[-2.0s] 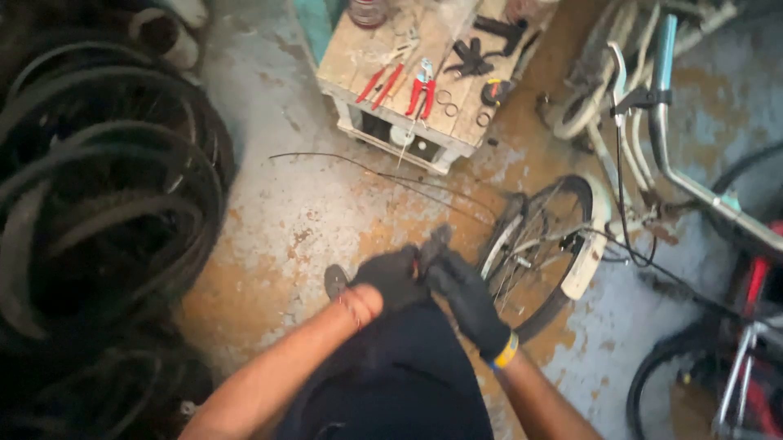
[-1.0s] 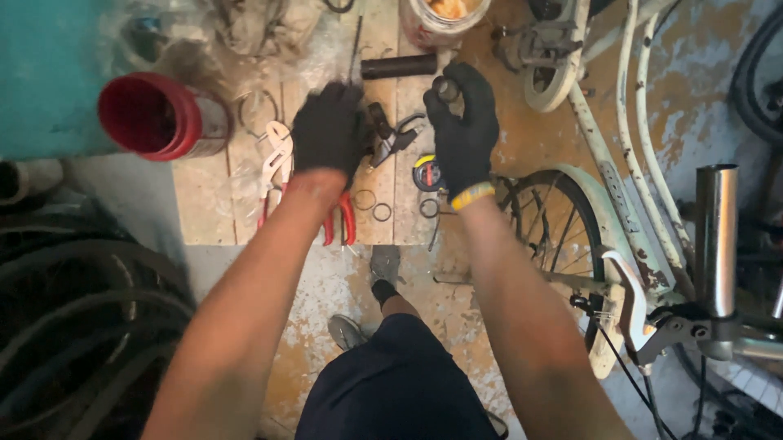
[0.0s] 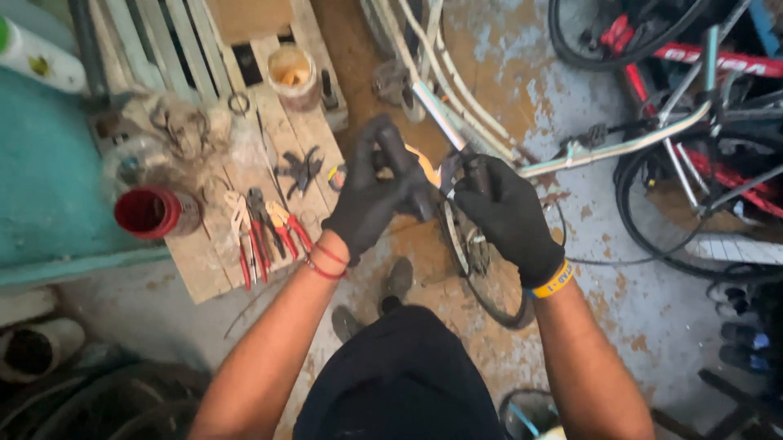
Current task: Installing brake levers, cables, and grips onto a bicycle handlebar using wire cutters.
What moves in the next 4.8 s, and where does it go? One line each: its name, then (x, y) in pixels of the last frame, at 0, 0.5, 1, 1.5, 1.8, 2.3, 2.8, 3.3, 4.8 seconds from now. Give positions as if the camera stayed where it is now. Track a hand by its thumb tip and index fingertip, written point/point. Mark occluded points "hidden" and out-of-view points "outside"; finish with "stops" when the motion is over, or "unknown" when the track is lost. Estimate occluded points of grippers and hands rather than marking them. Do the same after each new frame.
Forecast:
black rubber handlebar grip: (401, 165) (412, 62) (438, 97) (447, 104) (445, 102) (426, 69) (389, 65) (406, 63) (415, 89)
black rubber handlebar grip: (480, 175) (515, 97) (496, 106) (487, 110) (482, 108) (500, 107) (495, 129) (496, 135) (495, 120)
white bicycle with chrome handlebar: (526, 165) (538, 167) (545, 170) (554, 168) (557, 165) (549, 171) (550, 171) (548, 171) (553, 178)
left hand: (422, 169)/(386, 122) (425, 58)/(394, 25) (454, 96)/(427, 76) (424, 123)/(402, 74) (436, 118)/(415, 74) (393, 54)/(393, 47) (360, 30)/(364, 22) (417, 40)/(393, 26) (449, 60)/(431, 77)
right hand: (462, 186)/(470, 156) (484, 116)/(491, 102) (464, 134)/(474, 116) (482, 129)/(494, 124) (476, 128)/(488, 121) (475, 126)/(482, 129) (467, 165)/(471, 137) (471, 164)/(473, 139) (462, 167)/(465, 145)

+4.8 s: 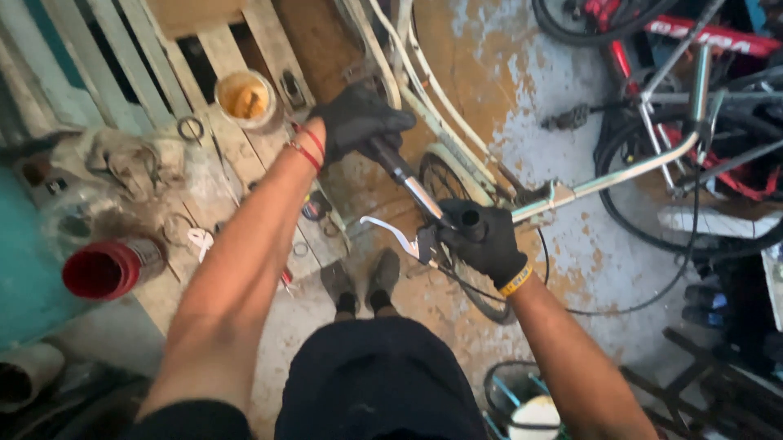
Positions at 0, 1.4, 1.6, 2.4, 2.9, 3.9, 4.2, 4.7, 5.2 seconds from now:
black rubber handlebar grip: (383, 149) (383, 159) (377, 170) (397, 186) (394, 186) (363, 213) (357, 204) (363, 216) (349, 229)
black rubber handlebar grip: (471, 222) (473, 226) (466, 237) (478, 237) (476, 235) (461, 257) (456, 247) (455, 252) (465, 264)
white bicycle with chrome handlebar: (533, 202) (525, 201) (523, 210) (528, 203) (528, 200) (547, 210) (545, 202) (548, 207) (557, 216)
left hand: (420, 118)/(401, 133) (352, 100)/(375, 106) (256, 92)/(280, 90) (359, 105)/(394, 124) (412, 164)/(418, 176) (382, 232)/(363, 215) (394, 222)/(382, 219) (385, 244)/(374, 232) (339, 244)/(322, 247)
right hand: (438, 227)/(441, 202) (442, 240)/(443, 212) (438, 241)/(437, 215) (435, 244)/(434, 218) (442, 248)/(443, 220) (439, 261)/(441, 232) (437, 261)/(442, 231) (439, 266)/(440, 238) (447, 281)/(450, 243)

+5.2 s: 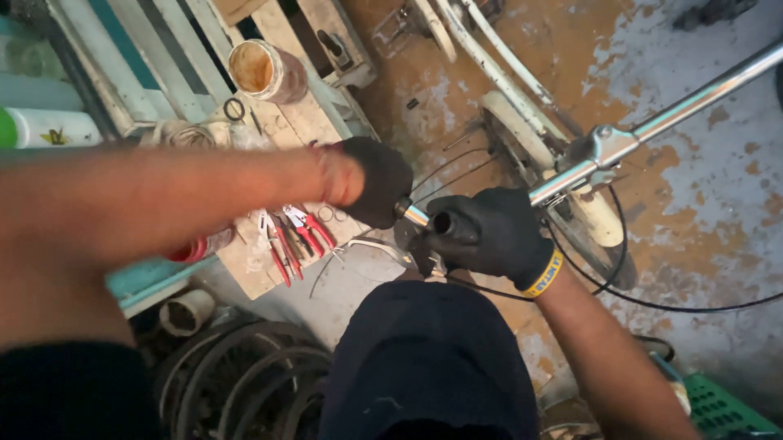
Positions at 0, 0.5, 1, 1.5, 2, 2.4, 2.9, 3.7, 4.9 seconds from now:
black rubber handlebar grip: (371, 189) (368, 192) (394, 210) (401, 215) (392, 207) (413, 213) (395, 193) (391, 196) (409, 224)
black rubber handlebar grip: (450, 225) (454, 226) (469, 242) (459, 242) (470, 231) (493, 245) (487, 224) (492, 223) (470, 255)
white bicycle with chrome handlebar: (577, 154) (574, 159) (565, 179) (560, 176) (575, 167) (568, 167) (561, 146) (569, 140) (604, 166)
left hand: (354, 206)/(339, 210) (408, 211)/(398, 210) (424, 212)/(409, 228) (440, 211)/(418, 217) (424, 233)/(420, 217) (394, 152)/(414, 137) (370, 92)/(438, 111) (371, 104)/(438, 119) (422, 250)/(397, 229)
right hand: (426, 246)/(430, 201) (434, 241)/(448, 214) (439, 253)/(455, 229) (433, 253)/(449, 229) (440, 244)/(460, 223) (438, 255)/(467, 247) (458, 243)/(470, 225) (461, 245)/(471, 224) (452, 271)/(462, 235)

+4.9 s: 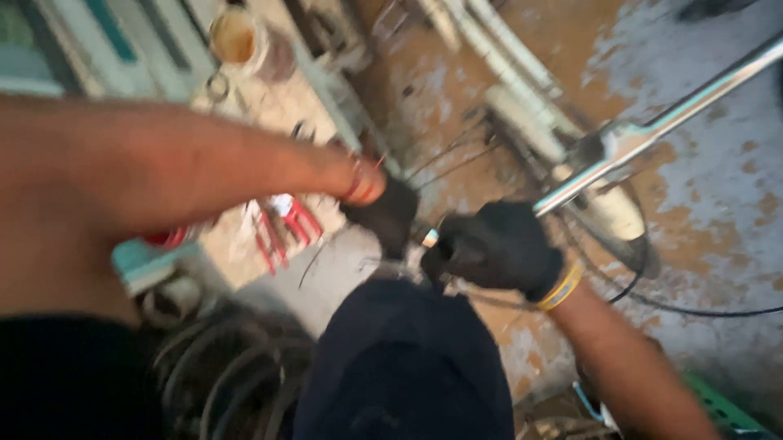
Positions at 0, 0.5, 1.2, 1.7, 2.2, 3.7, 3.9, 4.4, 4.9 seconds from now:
black rubber handlebar grip: (389, 216) (377, 221) (383, 218) (389, 222) (396, 227) (397, 217) (400, 223) (394, 224) (326, 158)
black rubber handlebar grip: (453, 248) (462, 252) (460, 248) (460, 249) (481, 244) (489, 238) (487, 240) (478, 236) outside
white bicycle with chrome handlebar: (593, 152) (589, 140) (589, 137) (592, 138) (597, 142) (605, 138) (604, 139) (597, 135) (570, 132)
left hand: (402, 244)/(376, 221) (411, 230)/(400, 222) (421, 232)/(399, 235) (425, 239)/(410, 239) (410, 245)/(406, 230) (409, 94)/(442, 113) (367, 118)/(434, 124) (360, 138)/(402, 132) (609, 217)/(565, 187)
right hand: (433, 266)/(443, 228) (442, 264)/(450, 230) (438, 269)/(448, 233) (443, 264)/(463, 241) (452, 260)/(469, 239) (447, 254)/(468, 241) (450, 246)/(475, 239) (447, 252)/(472, 232) (577, 416)/(609, 430)

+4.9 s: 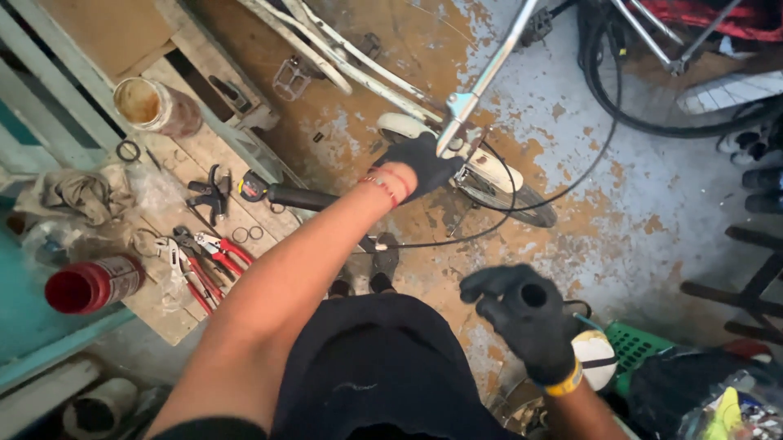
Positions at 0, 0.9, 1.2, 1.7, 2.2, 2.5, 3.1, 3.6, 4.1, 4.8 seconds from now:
black rubber handlebar grip: (533, 298) (502, 301) (474, 290) (484, 348) outside outside outside outside outside outside
white bicycle with chrome handlebar: (447, 128) (415, 137) (411, 136) (400, 134) stops
left hand: (464, 163)/(439, 156) (401, 173)/(392, 155) (403, 165)/(388, 145) (477, 355)/(486, 319) outside outside outside outside outside outside/(744, 20)
right hand: (465, 294)/(483, 292) (466, 301)/(454, 294) (447, 298)/(440, 283) (501, 360)/(503, 307) outside outside outside outside outside outside

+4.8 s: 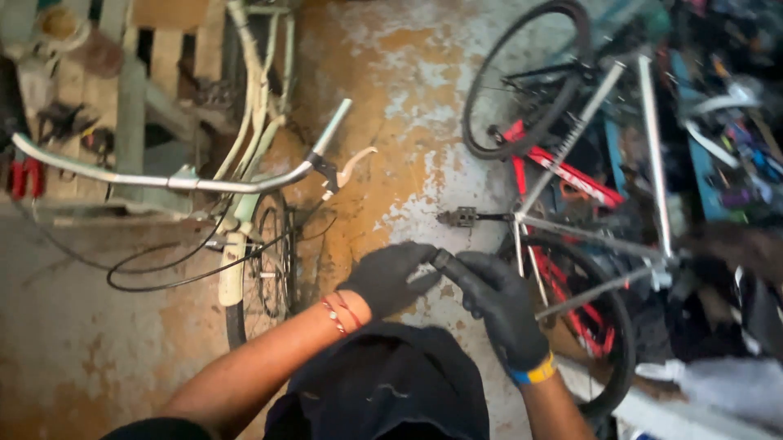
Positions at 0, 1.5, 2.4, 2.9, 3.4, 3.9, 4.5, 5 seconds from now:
black rubber handlebar grip: (462, 276) (362, 80) (353, 97) (349, 106) (334, 104) (337, 107) (331, 111) (340, 113)
white bicycle with chrome handlebar: (239, 202) (225, 222) (233, 224) (236, 220) (244, 221) (237, 223) (245, 219) (245, 211)
left hand: (442, 279)/(435, 257) (305, 121)/(314, 157) (288, 120)/(300, 161) (291, 121)/(301, 162) (297, 127)/(300, 167) (299, 132)/(301, 171) (299, 128)/(307, 168) (299, 130)/(310, 169)
right hand: (459, 272)/(460, 257) (356, 93)/(348, 104) (339, 115)/(338, 120) (329, 118)/(331, 125) (314, 105)/(317, 121) (314, 91)/(317, 118) (296, 78)/(300, 113) (359, 139)/(352, 127)

